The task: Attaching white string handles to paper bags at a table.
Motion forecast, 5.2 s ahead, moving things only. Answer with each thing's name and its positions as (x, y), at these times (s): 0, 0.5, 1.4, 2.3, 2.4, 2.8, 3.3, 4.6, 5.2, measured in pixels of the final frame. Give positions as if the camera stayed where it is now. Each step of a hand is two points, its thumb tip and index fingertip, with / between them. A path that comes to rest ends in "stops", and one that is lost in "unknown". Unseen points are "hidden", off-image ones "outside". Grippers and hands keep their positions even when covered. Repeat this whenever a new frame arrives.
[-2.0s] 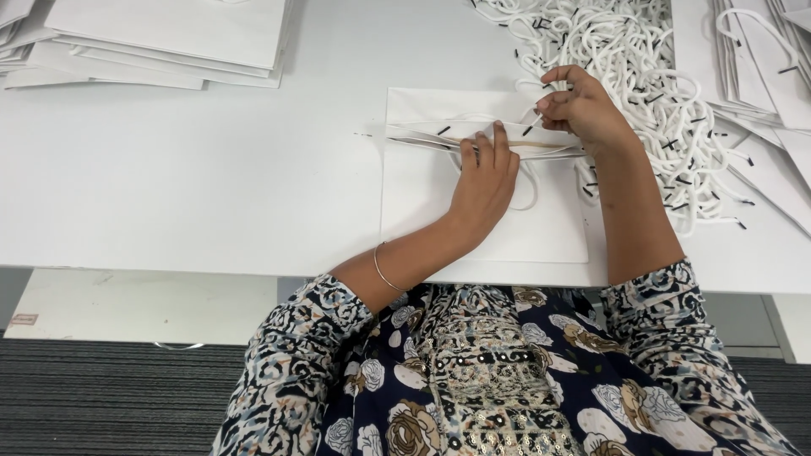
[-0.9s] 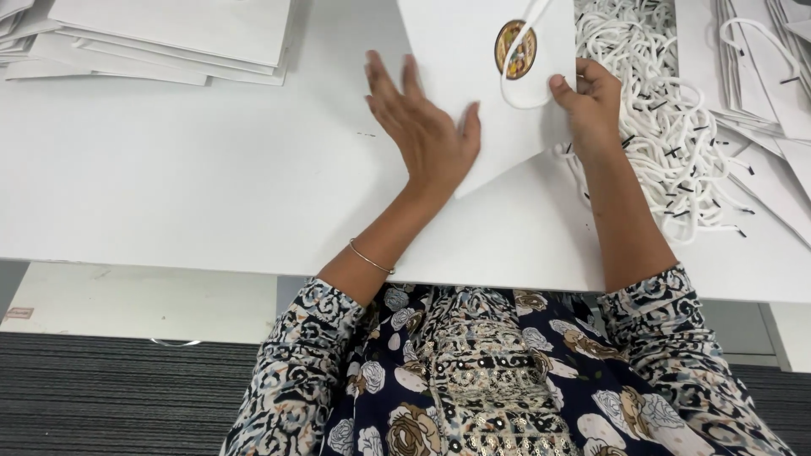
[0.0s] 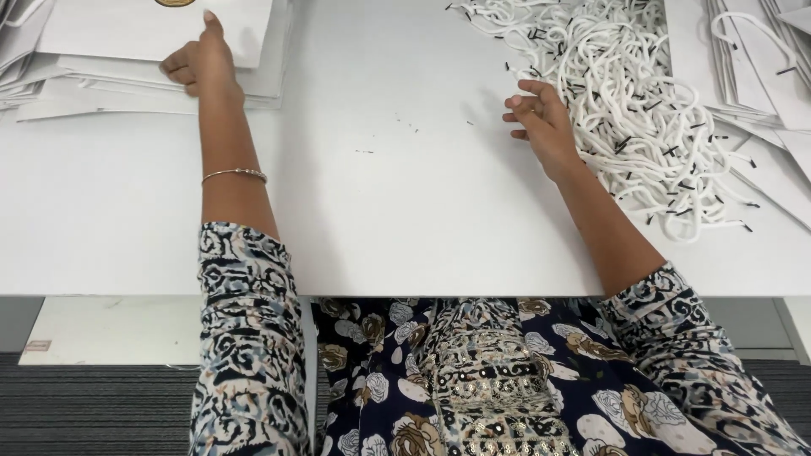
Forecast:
white paper bag with round logo: hidden hidden outside outside outside (570, 87) (476, 214) (479, 195) (476, 191)
white string handle with black tips: hidden hidden hidden hidden hidden hidden (573, 124) (509, 156) (515, 171)
left hand: (203, 22)/(161, 67) (384, 72)/(312, 38) (532, 244)/(537, 198) (535, 244)/(539, 197) (536, 245)/(540, 199) (562, 218)/(579, 199) (455, 230)/(428, 143) (486, 150)/(497, 158) (469, 139)/(455, 138)
right hand: (517, 98)/(521, 86) (518, 94)/(528, 73) outside outside outside (685, 86)/(675, 67) (549, 132)/(552, 121) (497, 183)/(491, 163) (476, 241)/(473, 238)

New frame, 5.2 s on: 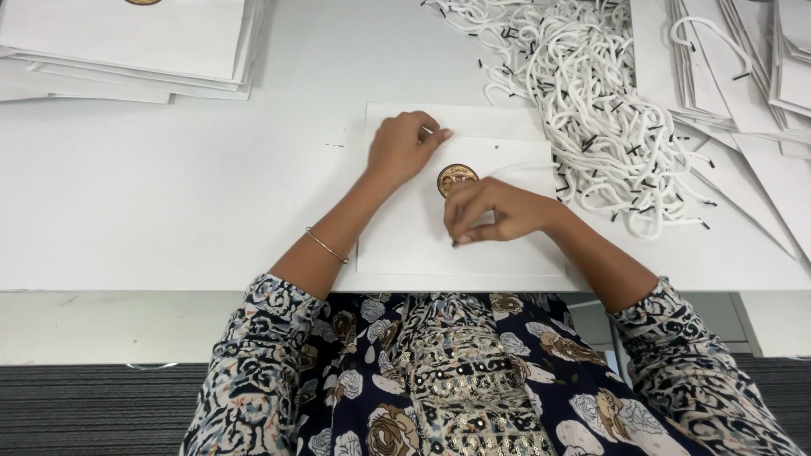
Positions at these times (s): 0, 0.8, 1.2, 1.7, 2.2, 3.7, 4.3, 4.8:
white string handle with black tips: (497, 174) (488, 192) (489, 188) (488, 187) (490, 187) (489, 190) (492, 184) (485, 146)
left hand: (452, 141)/(439, 139) (422, 165)/(415, 137) (420, 156)/(415, 138) (424, 157)/(421, 130) (418, 136)/(427, 130) (410, 164)/(409, 137) (441, 143)/(443, 114) (450, 143)/(439, 124)
right hand: (459, 242)/(456, 239) (431, 157)/(433, 166) (430, 156)/(432, 159) (427, 155)/(442, 146) (418, 157)/(438, 140) (434, 164)/(436, 159) (451, 141)/(449, 142) (475, 134)/(473, 131)

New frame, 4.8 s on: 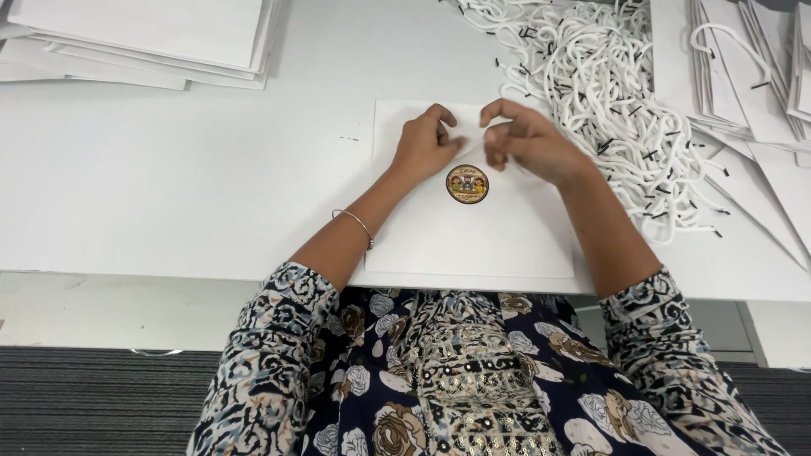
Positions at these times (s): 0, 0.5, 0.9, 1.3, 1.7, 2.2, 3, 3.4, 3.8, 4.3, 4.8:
white string handle with black tips: (497, 146) (456, 227) (453, 233) (445, 231) (481, 205) (482, 205) (487, 219) (485, 217) (486, 217) (485, 218) (479, 215)
left hand: (460, 141)/(450, 123) (474, 244)/(476, 145) (454, 219)/(474, 123) (427, 145)/(448, 118) (488, 185)/(469, 132) (486, 181)/(476, 139) (474, 165)/(486, 165) (478, 165)/(495, 161) (477, 167)/(492, 162) (484, 162)/(495, 162) (468, 163)/(481, 160)
right hand: (487, 134)/(486, 130) (525, 118)/(520, 122) (469, 192)/(467, 187) (443, 208)/(446, 199) (519, 155)/(522, 148) (515, 155)/(522, 148) (516, 158)/(513, 148) (512, 175)/(508, 154) (512, 171)/(509, 159) (511, 158)/(507, 145) (525, 147)/(534, 144)

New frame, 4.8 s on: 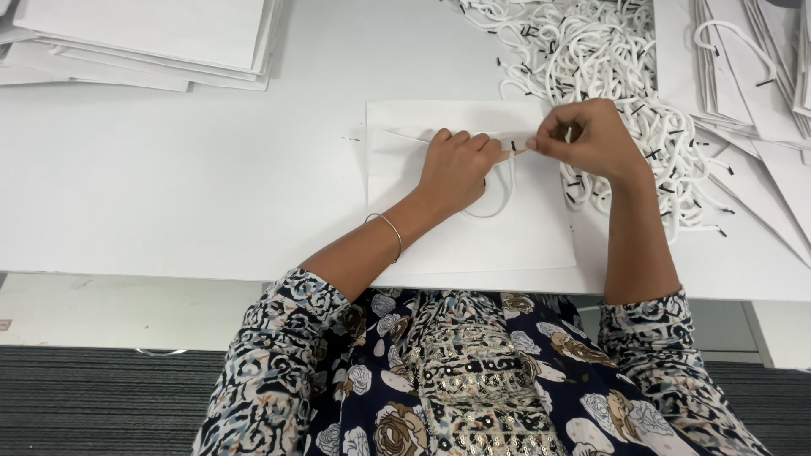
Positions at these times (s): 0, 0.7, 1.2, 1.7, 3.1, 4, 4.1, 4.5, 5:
white paper bag with round logo: (469, 186) (473, 188) (468, 181) (479, 167) (478, 163) (471, 163) stops
white string handle with black tips: (484, 215) (498, 213) (492, 209) (491, 189) (484, 201) stops
white string handle with black tips: hidden hidden hidden hidden hidden hidden (599, 101) (593, 37) (568, 88)
left hand: (472, 164)/(485, 160) (493, 166)/(484, 158) (480, 157)/(484, 156) (460, 137)/(462, 127) (463, 152)/(435, 145) (422, 150)/(419, 136) stops
right hand: (530, 147)/(539, 144) (532, 175)/(528, 178) (509, 172)/(504, 134) (526, 148)/(529, 144) (486, 206)/(494, 175) (590, 95)/(602, 88) (586, 103)/(602, 94) (615, 29)/(607, 35) (581, 77)/(562, 86)

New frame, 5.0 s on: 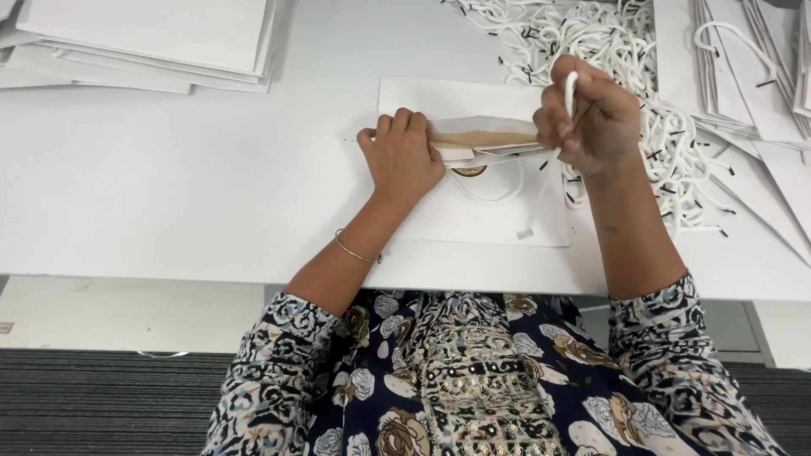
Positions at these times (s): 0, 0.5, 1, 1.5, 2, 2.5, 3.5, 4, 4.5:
white string handle with black tips: (570, 86) (502, 197) (496, 188) (477, 143) (476, 146) (475, 156) (466, 149) (473, 123) (518, 40)
left hand: (423, 148)/(423, 137) (421, 149)/(422, 138) (421, 148)/(423, 137) (422, 149)/(425, 138) (421, 150)/(425, 139) (423, 151)/(426, 139) (424, 147)/(426, 142) (422, 151)/(428, 141) (462, 155)/(469, 135)
right hand: (583, 75)/(564, 83) (528, 195)/(524, 179) (498, 246)/(497, 241) (451, 106)/(444, 102) (443, 116)/(437, 118) (453, 138)/(439, 129) (436, 121)/(439, 115) (452, 95)/(460, 77) (532, 29)/(531, 28)

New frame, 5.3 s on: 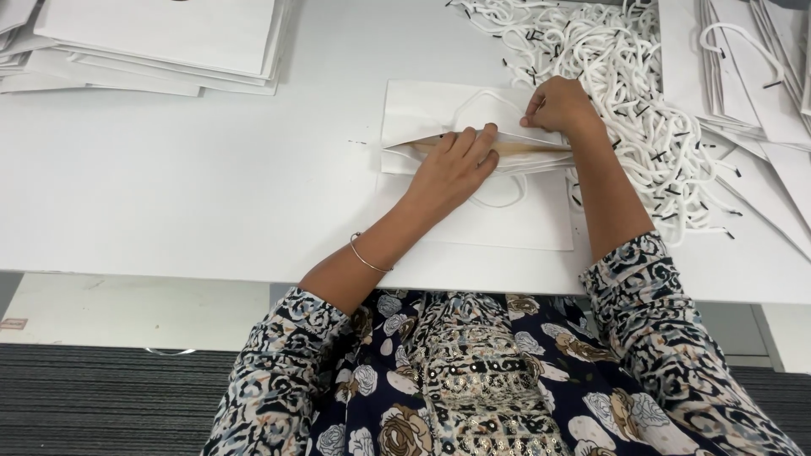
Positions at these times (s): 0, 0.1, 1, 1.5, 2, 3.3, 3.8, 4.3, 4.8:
white paper bag with round logo: (475, 165) (477, 165) (475, 165) (477, 165) (476, 165) (475, 163) (464, 142) (473, 77) (282, 14)
white string handle with black tips: (494, 205) (494, 205) (494, 205) (494, 205) (494, 205) (494, 205) (485, 165) (481, 113) hidden
white string handle with black tips: (487, 92) (487, 92) (465, 113) (467, 112) (469, 113) (531, 89) hidden hidden hidden
left hand: (474, 165)/(486, 151) (476, 165)/(486, 151) (479, 165)/(480, 153) (479, 166)/(479, 156) (479, 165)/(478, 157) (477, 163)/(476, 158) (457, 129)/(471, 92) (457, 134)/(444, 115) (285, 31)/(268, 20)
right hand: (525, 125)/(535, 112) (525, 126)/(531, 119) (525, 130)/(519, 128) (525, 148)/(521, 127) (519, 130)/(518, 132) (549, 88)/(558, 78) (527, 133)/(530, 115) (526, 96)/(530, 80) (548, 78)/(537, 78)

